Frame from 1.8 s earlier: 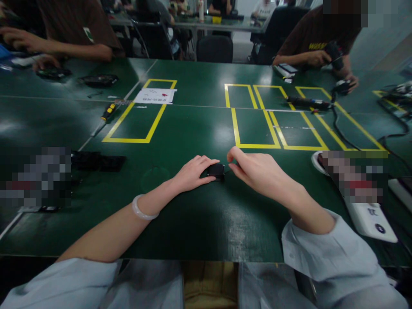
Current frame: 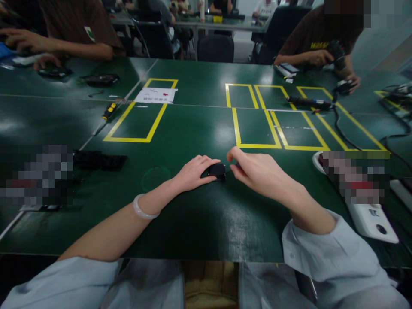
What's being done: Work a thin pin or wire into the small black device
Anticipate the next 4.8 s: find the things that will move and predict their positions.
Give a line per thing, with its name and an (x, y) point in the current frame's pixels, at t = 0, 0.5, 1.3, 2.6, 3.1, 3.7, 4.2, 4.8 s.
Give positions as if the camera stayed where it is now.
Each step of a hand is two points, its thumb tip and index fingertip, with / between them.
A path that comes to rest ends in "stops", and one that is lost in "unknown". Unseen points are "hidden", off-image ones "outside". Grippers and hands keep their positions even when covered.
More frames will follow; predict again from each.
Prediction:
thin metal pin: (228, 166) (228, 165) (228, 164) (225, 160) (227, 161) (222, 160) (223, 162) (227, 162)
right hand: (234, 166)/(231, 162) (232, 166)/(230, 163) (231, 163)/(230, 161) (227, 158)/(232, 160) (230, 158)/(231, 158) (222, 156)/(225, 155) (224, 162)/(224, 159) (231, 162)/(231, 161)

